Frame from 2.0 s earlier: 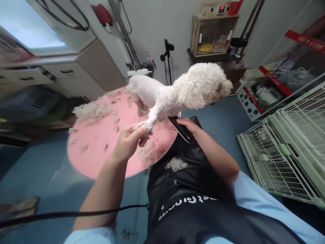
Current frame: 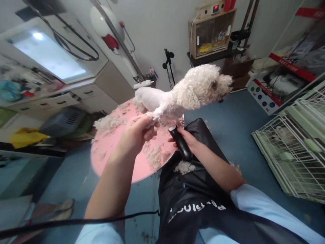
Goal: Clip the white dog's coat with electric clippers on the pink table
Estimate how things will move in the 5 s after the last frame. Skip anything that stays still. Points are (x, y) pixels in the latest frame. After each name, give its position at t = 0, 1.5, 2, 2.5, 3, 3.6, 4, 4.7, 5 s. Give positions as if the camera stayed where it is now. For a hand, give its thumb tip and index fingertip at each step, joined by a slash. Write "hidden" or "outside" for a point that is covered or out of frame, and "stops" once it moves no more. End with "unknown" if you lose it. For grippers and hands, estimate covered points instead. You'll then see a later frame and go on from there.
black and white electric clippers: hidden (170, 123) (166, 122) (167, 120) (166, 118) (162, 119) (164, 140) (161, 116) (158, 115)
left hand: (154, 118)/(157, 126) (152, 111)/(153, 119) (154, 104)/(155, 114) (160, 101)/(160, 112) (160, 96)/(159, 108) (155, 95)/(156, 107) (150, 94)/(159, 104) (149, 91)/(158, 100) (143, 93)/(151, 103)

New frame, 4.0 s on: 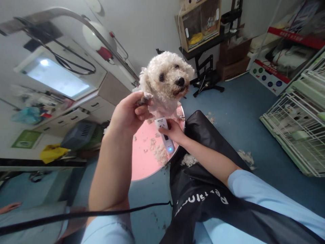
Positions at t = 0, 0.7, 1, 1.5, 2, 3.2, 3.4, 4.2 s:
black and white electric clippers: (166, 136) (159, 113) (156, 113) (154, 117) (148, 118) (151, 115) (150, 118) (199, 138)
small white dog: (162, 97) (163, 91) (161, 93) (149, 100) (147, 99) (140, 99) (139, 101) (139, 122)
left hand: (142, 92)/(150, 100) (140, 90)/(148, 96) (136, 93)/(142, 100) (127, 99)/(131, 104) (125, 99)/(127, 104) (128, 102)/(129, 108) (129, 105)/(129, 110) (164, 118)/(164, 120)
right hand: (158, 127)/(161, 123) (158, 119)/(161, 111) (159, 117)/(158, 111) (157, 121)/(152, 116) (152, 124)/(147, 115) (154, 118)/(151, 114) (155, 119)/(149, 117) (195, 129)/(192, 134)

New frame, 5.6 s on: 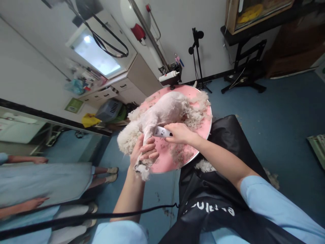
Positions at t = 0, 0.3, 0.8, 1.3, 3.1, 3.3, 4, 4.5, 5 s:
black and white electric clippers: (164, 133) (165, 133) (191, 127) (174, 121) (174, 145) (187, 148) (194, 132) (154, 138) (149, 150)
small white dog: (155, 118) (153, 117) (152, 121) (148, 123) (157, 123) (153, 121) (136, 125) (140, 124) (140, 127)
left hand: (145, 134)/(145, 144) (147, 134)/(148, 145) (163, 145)/(161, 154) (162, 147)/(161, 156) (158, 149)/(156, 149) (144, 144)/(142, 145) (150, 125)/(151, 124) (146, 127)/(138, 114) (142, 130)/(134, 117)
right hand: (167, 138)/(167, 135) (166, 141)/(168, 138) (184, 125)/(187, 123) (172, 125)/(171, 125) (169, 152)/(170, 151) (184, 150)/(182, 148) (190, 123)/(192, 124) (153, 131)/(154, 132) (146, 137)/(146, 141)

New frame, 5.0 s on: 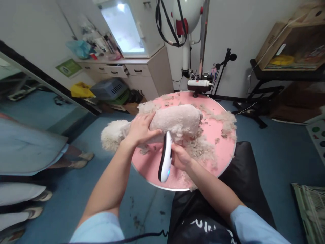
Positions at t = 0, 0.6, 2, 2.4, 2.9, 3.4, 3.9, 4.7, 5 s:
black and white electric clippers: (165, 157) (163, 147) (169, 153) (165, 154) (161, 151) (167, 147) (162, 142) (170, 139) (170, 136)
small white dog: (157, 126) (156, 123) (156, 123) (154, 124) (153, 123) stops
right hand: (167, 141)/(163, 144) (170, 134)/(165, 136) (172, 137)/(167, 143) (167, 137)/(167, 143) (164, 137)/(164, 143) (168, 132)/(169, 140) (167, 128)/(167, 139) (177, 126)/(173, 135) (178, 126)/(173, 133)

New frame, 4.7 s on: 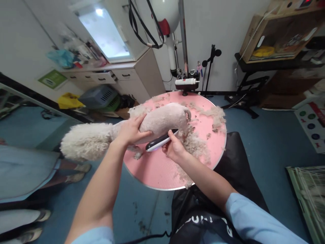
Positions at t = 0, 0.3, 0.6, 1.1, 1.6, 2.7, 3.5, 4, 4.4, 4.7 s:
black and white electric clippers: (161, 140) (161, 137) (161, 138) (167, 140) (167, 145) (168, 148) (172, 149) (171, 145) (172, 142) (164, 151)
right hand: (167, 127)/(164, 136) (168, 127)/(163, 134) (168, 128)/(162, 134) (173, 130)/(168, 135) (166, 134)/(162, 140) (165, 137)/(162, 142) (169, 136)/(165, 140) (169, 137)/(165, 142) (169, 133)/(167, 138) (162, 141)/(159, 145)

